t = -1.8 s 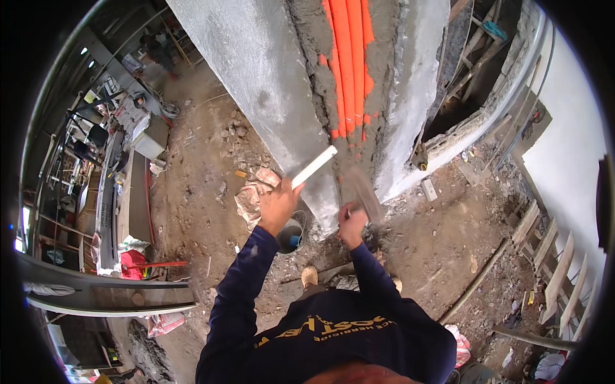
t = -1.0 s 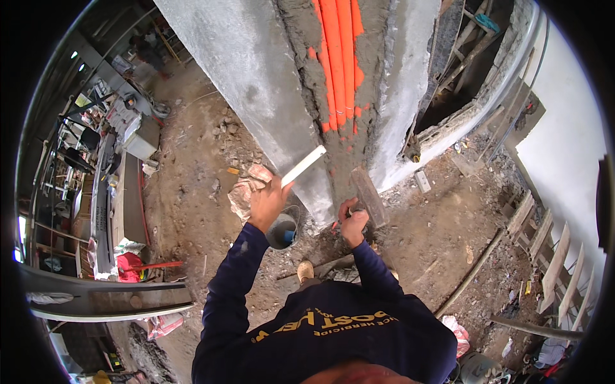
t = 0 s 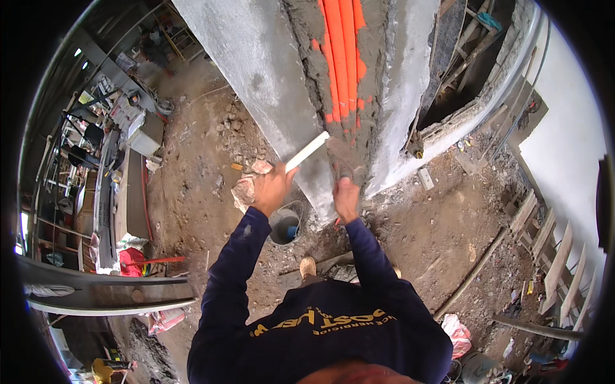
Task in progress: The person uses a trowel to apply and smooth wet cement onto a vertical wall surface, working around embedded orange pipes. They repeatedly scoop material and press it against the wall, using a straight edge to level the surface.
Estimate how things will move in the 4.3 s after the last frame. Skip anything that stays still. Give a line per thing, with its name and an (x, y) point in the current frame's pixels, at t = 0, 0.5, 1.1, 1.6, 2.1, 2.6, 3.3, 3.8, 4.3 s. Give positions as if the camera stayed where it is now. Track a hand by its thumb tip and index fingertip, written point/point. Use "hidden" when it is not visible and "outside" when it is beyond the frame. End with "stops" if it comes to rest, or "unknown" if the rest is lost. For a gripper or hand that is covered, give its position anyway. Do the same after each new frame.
white plastic strip: (305, 155) (306, 161) (307, 161) (302, 163) (306, 157) (304, 156) (326, 134) (316, 165) (309, 166)
small sledgehammer: (344, 161) (367, 194) (363, 219) (346, 172) (361, 200) (345, 177) (358, 196) (360, 204) (346, 171)
left hand: (293, 171)/(280, 172) (295, 176)/(282, 179) (296, 175)/(281, 176) (291, 180)/(278, 178) (294, 171)/(281, 171) (295, 171)/(282, 172) (324, 159)/(329, 172) (309, 180)/(297, 183) (301, 178)/(288, 181)
right hand: (335, 187)/(336, 193) (354, 205)/(345, 205) (338, 201)/(338, 200) (336, 195)/(337, 201) (340, 187)/(338, 195) (337, 188)/(339, 193) (354, 211)/(347, 226) (355, 217)/(348, 223) (333, 186)/(335, 195)

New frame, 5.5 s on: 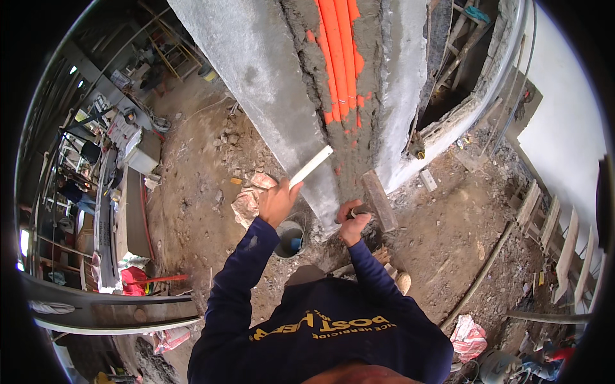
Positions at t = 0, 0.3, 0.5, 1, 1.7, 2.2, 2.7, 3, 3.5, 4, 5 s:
white plastic strip: (308, 168) (307, 171) (305, 171) (316, 163) (323, 168) (321, 173) (335, 190) (310, 183) (305, 177) (308, 183) (316, 193)
small sledgehammer: (376, 203) (376, 217) (348, 185) (374, 208) (369, 203) (361, 197) (388, 216) (376, 234) (340, 220) (355, 219) (364, 224)
left hand: (299, 184)/(285, 188) (295, 187)/(284, 184) (293, 188)/(282, 187) (303, 178)/(290, 174) (321, 186)/(316, 191) (317, 189)/(310, 189) (333, 205)/(326, 203) (305, 197)/(298, 198) (301, 196)/(295, 198) (301, 199)/(288, 202) (305, 205)/(292, 204)
right hand: (363, 214)/(345, 212) (351, 214)/(343, 211) (334, 204)/(337, 210) (344, 200)/(346, 202) (354, 212)/(349, 212) (355, 208)/(350, 211) (387, 230)/(377, 245) (372, 248)/(367, 262) (342, 241)/(345, 243) (347, 229)/(334, 228) (352, 234)/(332, 228)

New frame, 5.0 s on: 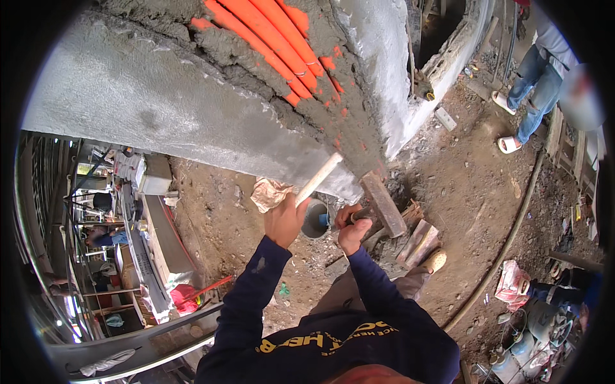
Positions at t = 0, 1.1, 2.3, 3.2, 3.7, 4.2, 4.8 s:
white plastic strip: (316, 181) (300, 168) (306, 177) (320, 185) (313, 181) (310, 179) (323, 184)
small sledgehammer: (379, 205) (340, 179) (356, 185) (375, 201) (383, 224) (347, 182) (379, 197)
left hand: (307, 200)/(293, 202) (297, 191)/(283, 194) (299, 196)/(285, 201) (312, 203)/(300, 207) (306, 198)/(292, 202) (304, 199)/(290, 204) (315, 200)/(302, 203)
right hand: (366, 224)/(345, 217) (319, 204)/(324, 210) (353, 201)/(335, 212) (368, 218)/(351, 219) (370, 229)/(350, 222) (341, 200)/(327, 211) (372, 213)/(354, 218)

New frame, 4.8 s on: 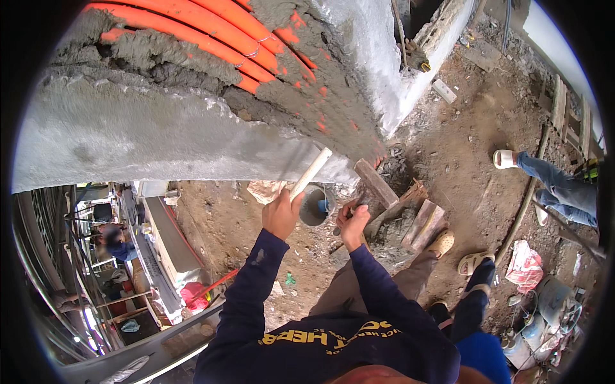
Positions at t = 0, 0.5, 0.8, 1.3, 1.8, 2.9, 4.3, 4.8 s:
white plastic strip: (308, 176) (300, 178) (299, 178) (297, 175) (295, 172) (302, 177) stops
small sledgehammer: (373, 186) (379, 219) (368, 212) (333, 180) (350, 223) (369, 223) (362, 224) (350, 201)
left hand: (301, 194)/(288, 198) (294, 196)/(280, 199) (292, 196)/(277, 199) (291, 192)/(277, 195) (289, 188)/(276, 190) (296, 193)/(283, 191) stops
right hand: (366, 205)/(347, 211) (367, 232)/(342, 221) (360, 217)/(338, 222) (327, 196)/(317, 207) (327, 199)/(318, 206) (352, 216)/(333, 217) (342, 217)/(324, 210) (343, 203)/(325, 212)

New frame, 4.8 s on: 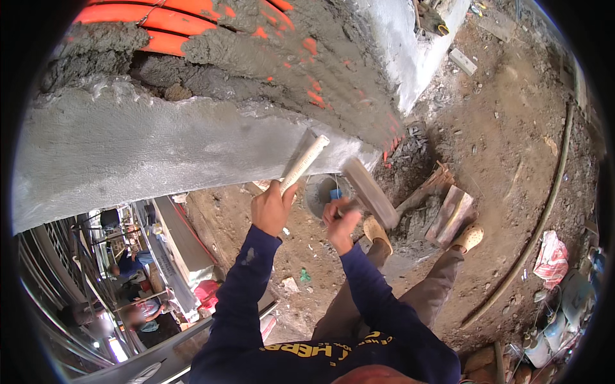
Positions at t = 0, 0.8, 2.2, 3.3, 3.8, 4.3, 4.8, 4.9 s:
white plastic strip: (302, 165) (318, 153) (325, 158) (327, 155) (362, 171) (333, 167) stops
small sledgehammer: (366, 196) (401, 194) (420, 195) (411, 196) (422, 198) (412, 200) (394, 176) (416, 209)
left hand: (294, 185)/(280, 189) (321, 178)/(321, 180) (329, 186)/(325, 190) (329, 180)/(322, 184) (366, 196)/(360, 196) (331, 188)/(322, 194) (326, 188)/(315, 195) (325, 190)/(313, 197)
right hand: (357, 199)/(334, 210) (386, 212)/(368, 208) (415, 219)/(403, 222) (408, 218)/(395, 227) (418, 218)/(406, 223) (407, 221)/(396, 223) (375, 195)/(368, 203) (395, 212)/(376, 216)

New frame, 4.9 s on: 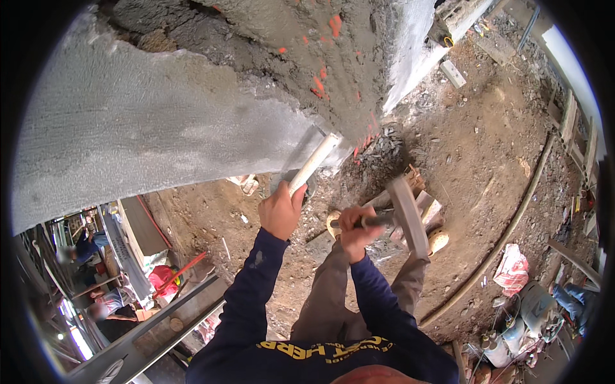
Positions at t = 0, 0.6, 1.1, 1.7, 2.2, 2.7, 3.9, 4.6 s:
white plastic strip: (311, 165) (308, 162) (308, 146) (313, 163) (308, 162) (308, 156) (307, 163) (312, 157)
small sledgehammer: (401, 218) (371, 190) (385, 209) (383, 210) (381, 236) (367, 172) (380, 228) (395, 230)
left hand: (304, 186)/(289, 192) (301, 183)/(287, 189) (309, 176)/(298, 179) (304, 184)/(290, 187) (301, 180)/(284, 185) (296, 177)/(282, 175) (296, 181)/(281, 178) (304, 179)/(287, 185)
right hand: (379, 218)/(356, 220) (349, 205)/(334, 207) (370, 226)/(344, 215) (373, 228)/(351, 220) (364, 241)/(340, 225) (359, 191)/(334, 196) (364, 226)/(337, 222) (379, 235)/(347, 217)

